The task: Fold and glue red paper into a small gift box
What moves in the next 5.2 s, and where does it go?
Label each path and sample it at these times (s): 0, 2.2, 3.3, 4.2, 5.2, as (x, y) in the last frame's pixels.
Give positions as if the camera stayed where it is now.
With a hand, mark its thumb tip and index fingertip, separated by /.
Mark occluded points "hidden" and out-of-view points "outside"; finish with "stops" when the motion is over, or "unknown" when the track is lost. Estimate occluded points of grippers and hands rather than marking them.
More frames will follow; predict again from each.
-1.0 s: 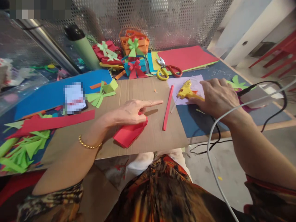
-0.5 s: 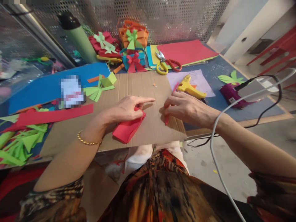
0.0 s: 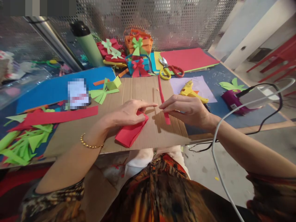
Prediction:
yellow hot glue gun: (190, 91) (190, 91) (195, 111) (181, 124) (180, 122)
narrow red paper strip: (163, 101) (153, 108) stops
left hand: (143, 116)/(157, 106) (146, 115)/(157, 113) (147, 115)/(157, 115) (146, 115)/(156, 118) (147, 115)/(156, 118)
right hand: (167, 112)/(163, 116) (180, 107)/(173, 106) (200, 116)/(196, 127) (189, 128)/(198, 142) (186, 126)/(196, 140)

